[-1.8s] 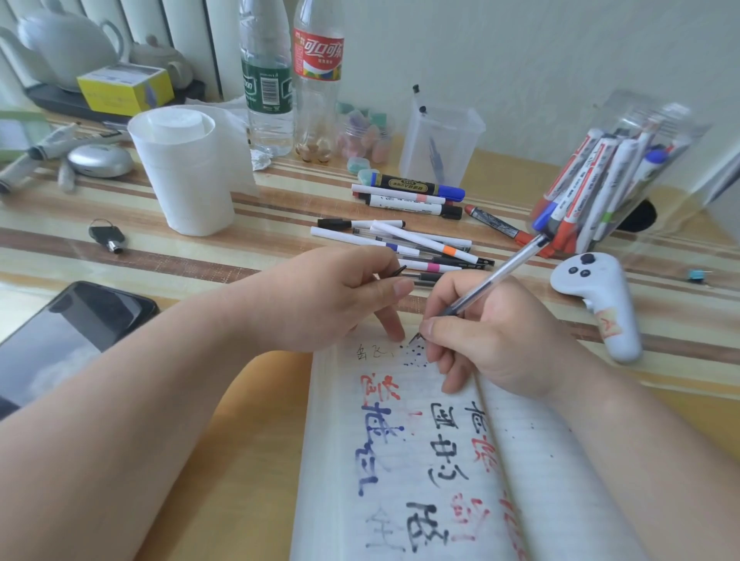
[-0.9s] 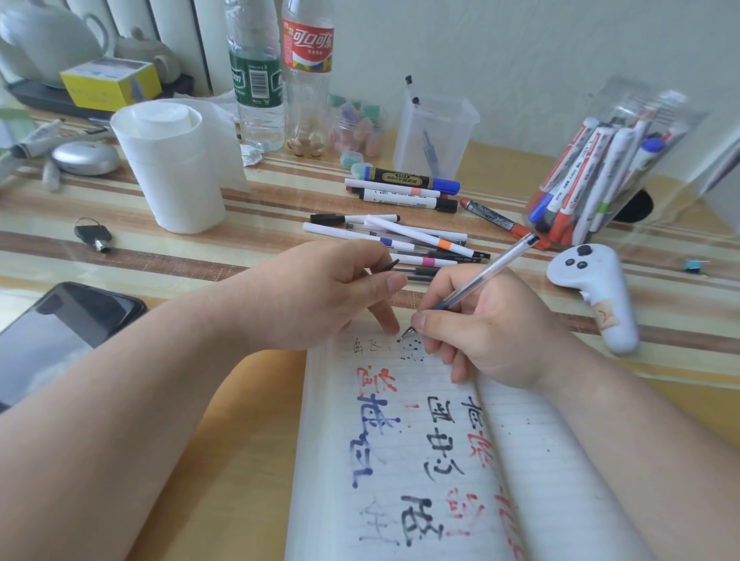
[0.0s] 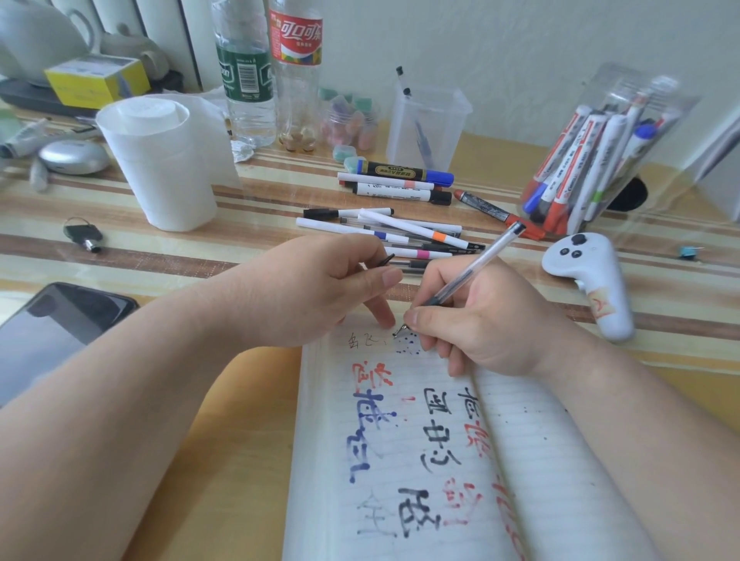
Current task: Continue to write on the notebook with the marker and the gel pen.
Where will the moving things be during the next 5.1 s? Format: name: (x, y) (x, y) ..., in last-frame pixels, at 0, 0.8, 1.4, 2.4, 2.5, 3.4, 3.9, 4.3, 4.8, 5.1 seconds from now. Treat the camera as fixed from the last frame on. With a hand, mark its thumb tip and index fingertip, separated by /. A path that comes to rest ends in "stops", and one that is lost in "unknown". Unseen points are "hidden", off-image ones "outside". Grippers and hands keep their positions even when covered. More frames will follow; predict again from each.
clear gel pen with black grip: (466, 274) (474, 269) (479, 270) (508, 278) (494, 284) (482, 254) (523, 159) (472, 30) (418, 123) (418, 123)
clear gel pen with black grip: hidden hidden hidden hidden hidden hidden (440, 267) (440, 267) (440, 267) (422, 265)
left hand: (399, 270)/(381, 293) (400, 273)/(383, 294) (410, 294)/(387, 297) (419, 314)/(407, 325) (421, 323)/(407, 334) (439, 306)/(398, 320) (406, 287)/(428, 251) (408, 292)/(421, 281) (402, 290)/(413, 281) (393, 286)/(405, 284)
right hand: (409, 311)/(422, 317) (417, 312)/(427, 316) (420, 308)/(431, 311) (433, 303)/(437, 300) (427, 312)/(422, 302) (448, 257)/(454, 270) (511, 145)/(507, 144) (468, 16)/(468, 29) (433, 211)/(426, 210) (435, 252)/(426, 257)

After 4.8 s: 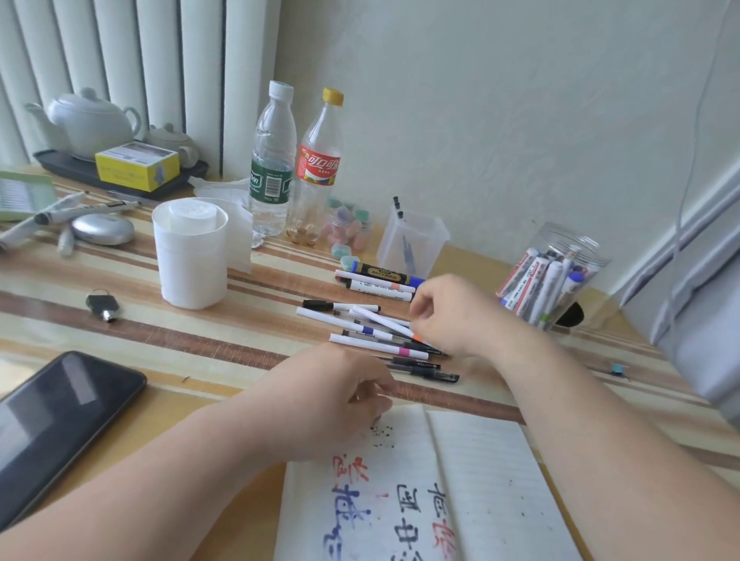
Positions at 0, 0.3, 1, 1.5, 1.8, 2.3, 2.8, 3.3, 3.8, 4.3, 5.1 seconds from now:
clear gel pen with black grip: (422, 372) (409, 371) (442, 334) (471, 381) (481, 384) (499, 376) (483, 393) (465, 383) (462, 385) (466, 380) (467, 388)
left hand: (390, 391)/(399, 382) (383, 386)/(393, 385) (372, 376)/(387, 382) (424, 412)/(394, 412) (421, 412)/(383, 414) (419, 414)/(380, 415) (424, 482)/(415, 410) (426, 482)/(422, 403) stops
right hand: (417, 319)/(412, 318) (417, 356)/(410, 360) (442, 357)/(454, 356) (424, 385)/(429, 388) (410, 388)/(416, 401) (447, 348)/(460, 393) (429, 418)/(426, 419) (416, 408)/(420, 415) (410, 411)/(418, 419) (416, 405)/(425, 413) (414, 413)/(422, 420)

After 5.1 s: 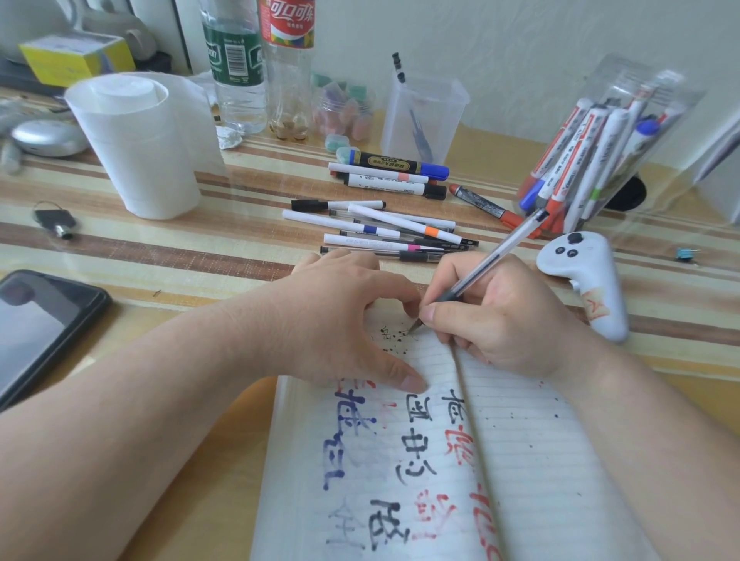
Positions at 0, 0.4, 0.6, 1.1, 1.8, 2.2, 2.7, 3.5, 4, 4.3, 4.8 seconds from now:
clear gel pen with black grip: (481, 270) (477, 272) (476, 273) (474, 275) (509, 262) (514, 280) (491, 285) (496, 239) (492, 9) (411, 109) (411, 109)
clear gel pen with black grip: (384, 253) (384, 253) (384, 253) (384, 253) (384, 253) (384, 253) (384, 253) (384, 253) (384, 253) (384, 253) (402, 243)
left hand: (435, 380)/(430, 301) (434, 382)/(428, 301) (432, 381)/(429, 300) (434, 381)/(432, 301) (438, 394)/(441, 236) (436, 395)/(450, 218) (406, 337)/(440, 215) (452, 346)/(405, 170) (446, 370)/(419, 238) (444, 378)/(419, 262) (446, 390)/(426, 293)
right hand: (420, 310)/(430, 317) (422, 314)/(430, 318) (421, 317)/(429, 321) (419, 319)/(426, 322) (448, 293)/(451, 292) (450, 284)/(435, 279) (424, 285)/(432, 289) (498, 233)/(493, 225) outside (428, 58)/(429, 27) (421, 252)/(407, 245)

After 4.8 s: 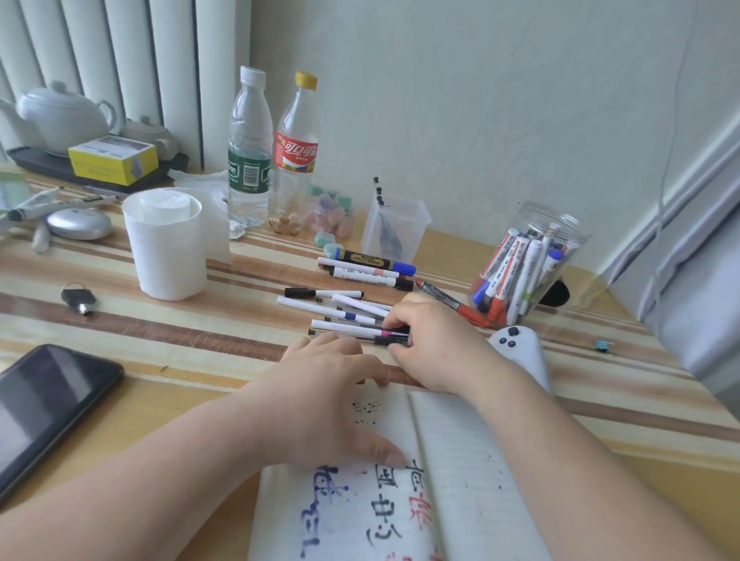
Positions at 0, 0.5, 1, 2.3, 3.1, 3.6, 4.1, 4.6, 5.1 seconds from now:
clear gel pen with black grip: (379, 338) (397, 352) (448, 363) (487, 366) (458, 366) stops
left hand: (410, 461)/(396, 375) (408, 466)/(401, 377) (417, 397)/(398, 382) (411, 466)/(409, 381) (415, 464)/(414, 391) (418, 465)/(418, 394) (418, 464)/(422, 391) stops
right hand: (393, 339)/(381, 333) (397, 359)/(411, 350) (402, 381)/(402, 381) (454, 362)/(427, 369) (408, 387)/(412, 389) (404, 389)/(410, 395) (410, 390)/(410, 394) (409, 393)/(409, 396) (407, 396)/(408, 399)

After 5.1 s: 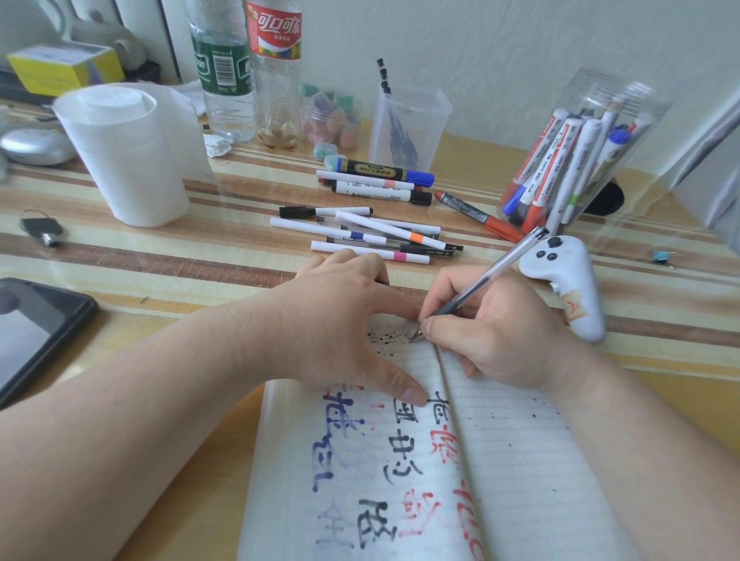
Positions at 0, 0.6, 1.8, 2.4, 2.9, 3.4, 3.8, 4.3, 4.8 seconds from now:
clear gel pen with black grip: (482, 281) (479, 270) (479, 286) (516, 272) (500, 284) (474, 281) (479, 281) (488, 256) (463, 28)
left hand: (437, 392)/(437, 310) (436, 395)/(439, 310) (433, 404)/(441, 255) (434, 407)/(442, 239) (432, 404)/(451, 227) (386, 317)/(437, 207) (422, 347)/(440, 224) (414, 351)/(407, 199) (396, 350)/(376, 256)
right hand: (424, 319)/(425, 322) (432, 314)/(435, 319) (429, 309)/(426, 324) (453, 292)/(442, 286) (445, 290)/(437, 286) (431, 274)/(441, 288) (437, 272)/(452, 286) (467, 249)/(475, 260) (463, 13)/(452, 19)

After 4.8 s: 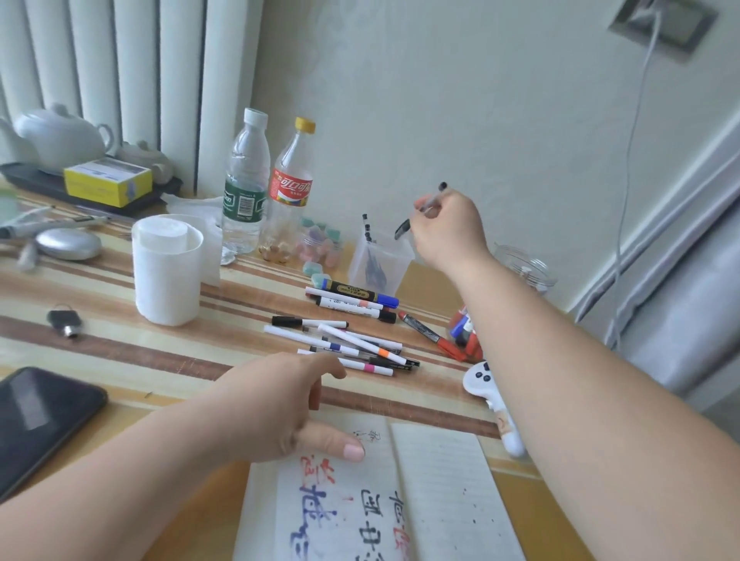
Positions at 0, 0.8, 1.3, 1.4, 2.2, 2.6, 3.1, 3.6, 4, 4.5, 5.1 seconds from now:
clear gel pen with black grip: (421, 211) (371, 262) stops
clear gel pen with barcode label: hidden (368, 358) (362, 361) (362, 362) (426, 345) (410, 389) (411, 388) (421, 383) (389, 404) (379, 403) (381, 405)
open lined notebook: (395, 512) (395, 512) (397, 535) (398, 537) (418, 515) stops
left hand: (368, 455)/(350, 371) (313, 539)/(339, 410) (319, 466)/(296, 455) (326, 477)/(329, 433) (329, 463)/(354, 373) (361, 410)/(347, 411) (355, 395)/(350, 403) (335, 433)/(310, 397) (326, 497)/(318, 411) stops
right hand: (422, 210)/(414, 211) (380, 366)/(365, 361) (385, 381)/(388, 377) (382, 380)/(384, 374) (390, 371)/(397, 369) (360, 407)/(360, 399) (356, 388)/(368, 401) (373, 390)/(377, 408) (339, 428)/(343, 424) (332, 432)/(340, 436) (336, 435)/(342, 438)

